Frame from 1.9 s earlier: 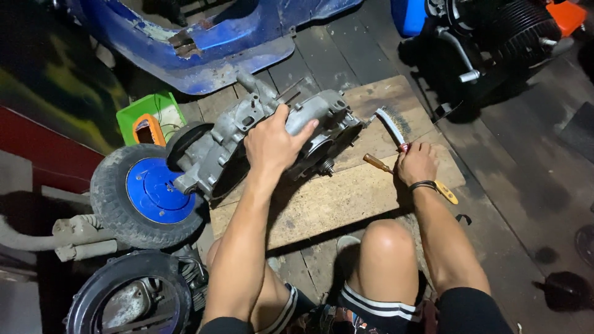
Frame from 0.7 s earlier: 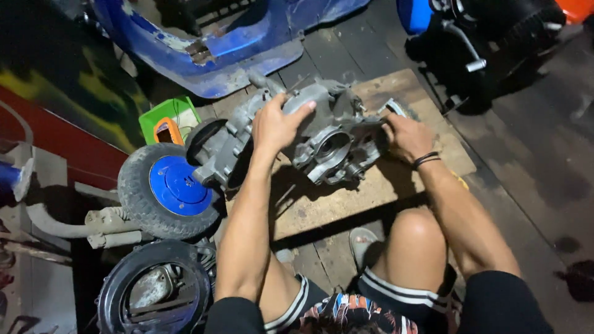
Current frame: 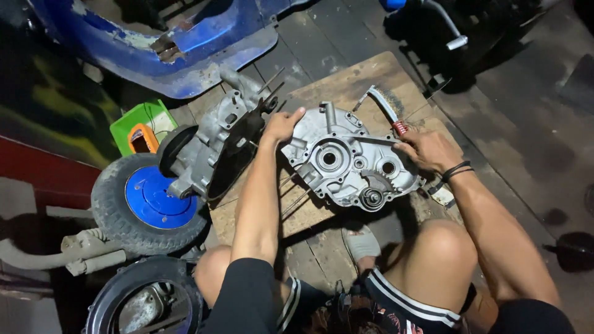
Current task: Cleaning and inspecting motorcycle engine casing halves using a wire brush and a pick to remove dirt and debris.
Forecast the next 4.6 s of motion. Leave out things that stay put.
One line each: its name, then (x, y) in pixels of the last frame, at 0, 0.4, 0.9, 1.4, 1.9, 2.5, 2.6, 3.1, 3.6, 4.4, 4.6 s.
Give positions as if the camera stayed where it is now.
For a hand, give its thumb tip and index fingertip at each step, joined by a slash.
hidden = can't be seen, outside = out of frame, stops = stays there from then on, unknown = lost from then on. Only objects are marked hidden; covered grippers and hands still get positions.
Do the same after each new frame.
engine casing half with gear: (348, 160) (345, 158) (343, 157) (343, 156) (344, 156) (339, 154) stops
thin coiled wire: hidden hidden hidden hidden (413, 105) (400, 111) (398, 111) (400, 107) (410, 126) (401, 114) (402, 116)
left hand: (304, 110)/(294, 122) (300, 110)/(289, 120) (305, 110)/(287, 121) (309, 113)/(289, 121) (310, 114)/(290, 121) (299, 140)/(287, 130) (294, 156)/(284, 143) (283, 197)/(268, 175) (280, 200)/(271, 175) stops
right hand: (400, 144)/(402, 142) (390, 140)/(393, 140) (384, 136)/(388, 136) (383, 134)/(387, 134) (384, 133)/(387, 133) (378, 133)/(383, 131) (378, 133)/(382, 131) (403, 102)/(404, 98) (423, 127)/(422, 126) (402, 118)/(404, 109) (403, 121)/(404, 112)

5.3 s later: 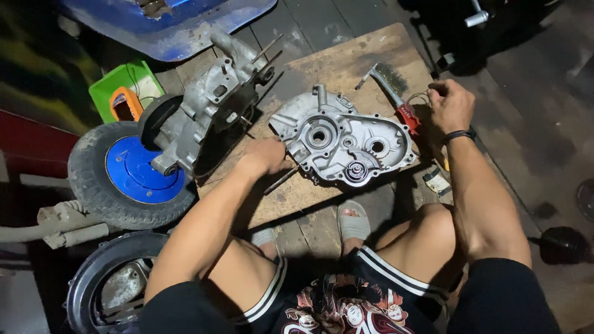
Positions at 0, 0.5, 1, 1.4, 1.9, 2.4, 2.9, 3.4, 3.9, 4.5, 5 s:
engine casing half with gear: (343, 140) (343, 140) (343, 140) (343, 140) (343, 140) (343, 140) (343, 140) (343, 140) (343, 140) (349, 138) (370, 123)
left hand: (291, 165)/(280, 150) (289, 164)/(282, 147) (289, 163)/(282, 147) (287, 164)/(276, 149) (275, 169)/(264, 156) (263, 178)/(256, 160) (247, 188)/(240, 171) (244, 189)/(237, 174) (270, 181)/(258, 160) (283, 187)/(274, 161) (292, 169)/(286, 140)
right hand: (432, 91)/(433, 86) (439, 89)/(441, 83) (444, 91)/(454, 77) (434, 79)/(435, 66) (408, 83)/(404, 77) (357, 104)/(355, 100) (334, 109)/(332, 107) (341, 107)/(342, 102) (399, 101)/(408, 100) (391, 119)/(400, 124) (422, 108)/(426, 107)

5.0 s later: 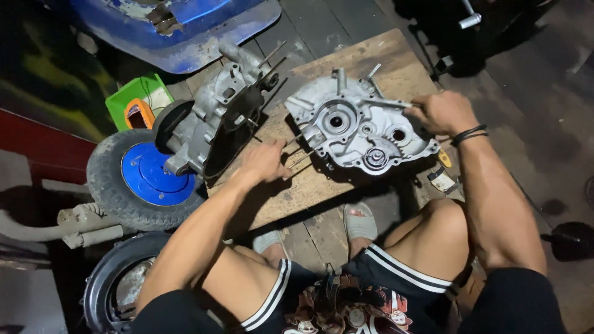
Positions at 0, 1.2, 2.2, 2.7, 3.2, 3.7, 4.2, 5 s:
engine casing half with gear: (362, 126) (399, 70) (399, 68) (401, 69) (402, 68) (398, 75) (395, 78) (395, 78)
red-handled wire brush: (374, 106) (374, 106) (405, 103) (399, 115) (393, 127) (376, 139) (385, 138) (465, 143)
small metal pick: (373, 71) (373, 71) (373, 71) (373, 71) (373, 71) (373, 71) (366, 97) (357, 128)
left hand: (289, 174)/(282, 146) (326, 86)/(322, 69) (320, 73)/(321, 69) (322, 76)/(320, 68) (323, 71)/(321, 68) (325, 87)/(322, 76) (333, 112)/(348, 98) (346, 144)/(340, 145)
right hand: (411, 110)/(415, 109) (451, 59)/(455, 61) (411, 117)/(419, 115) (401, 131)/(410, 125) (407, 147)/(409, 137) (391, 157)/(393, 147) (404, 158)/(404, 145) (467, 173)/(479, 161)

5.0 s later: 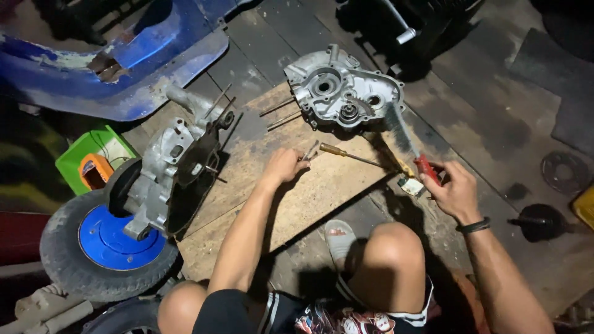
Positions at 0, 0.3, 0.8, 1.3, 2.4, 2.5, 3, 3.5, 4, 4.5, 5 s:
engine casing half with long mounting arm: (176, 170) (176, 170) (176, 170) (164, 172) (173, 158) (174, 158) (173, 158) (173, 181) (188, 198) (184, 197) (170, 199)
red-handled wire brush: (415, 150) (362, 174) (296, 179) (114, 278) stops
small metal pick: (311, 151) (306, 148) (312, 165) stops
left hand: (306, 165)/(301, 167) (317, 163)/(306, 164) (256, 183)/(253, 173) (140, 227)/(111, 217) (154, 207)/(126, 188) (158, 206)/(130, 189) (152, 202)/(127, 187) (126, 220)/(108, 199) (139, 241)/(125, 214) (135, 235)/(129, 212) (92, 212)/(83, 193)
right hand: (422, 178)/(431, 165) (383, 188)/(384, 174) (342, 172)/(351, 161) (299, 156)/(309, 143) (193, 123)/(181, 109) (191, 122)/(185, 111) (187, 116)/(184, 108) (166, 119)/(171, 105) (178, 133)/(189, 114) (170, 132)/(176, 115) (150, 130)/(158, 115)

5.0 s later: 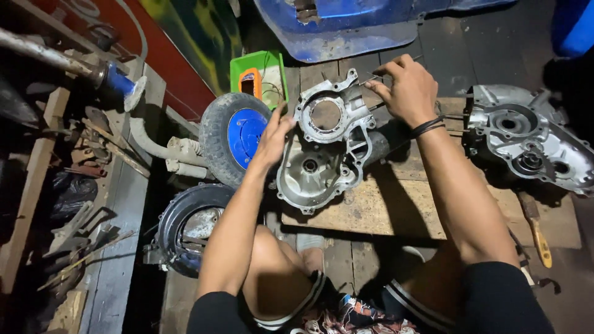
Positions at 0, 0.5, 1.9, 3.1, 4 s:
engine casing half with long mounting arm: (324, 144) (323, 143) (318, 140) (316, 137) (307, 128)
left hand: (292, 121)/(283, 102) (294, 98)/(294, 100) (299, 93)/(290, 93) (291, 105)/(290, 94) (287, 107)/(280, 95)
right hand: (369, 83)/(382, 74) (421, 92)/(421, 92) (422, 187)/(417, 176) (412, 183)/(414, 180) (414, 183)/(417, 180)

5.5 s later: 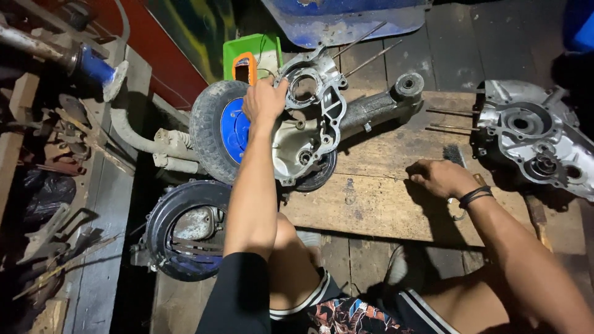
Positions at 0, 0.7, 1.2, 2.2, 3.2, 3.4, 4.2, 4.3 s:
engine casing half with long mounting arm: (306, 120) (307, 119) (306, 120) (323, 138) (326, 142) (324, 142) (321, 154) (323, 156)
left hand: (285, 81)/(277, 84) (285, 85)/(275, 79) (285, 91)/(278, 76) (306, 105)/(293, 79) (303, 112)/(300, 80) (300, 113)/(297, 82) (295, 131)/(291, 95) (294, 132)/(292, 96)
right hand: (415, 176)/(417, 171) (415, 177)/(417, 172) (417, 176)/(419, 170) (434, 138)/(442, 136) (395, 149)/(398, 131) (413, 133)/(425, 109) (433, 163)/(464, 129) (434, 168)/(468, 139)

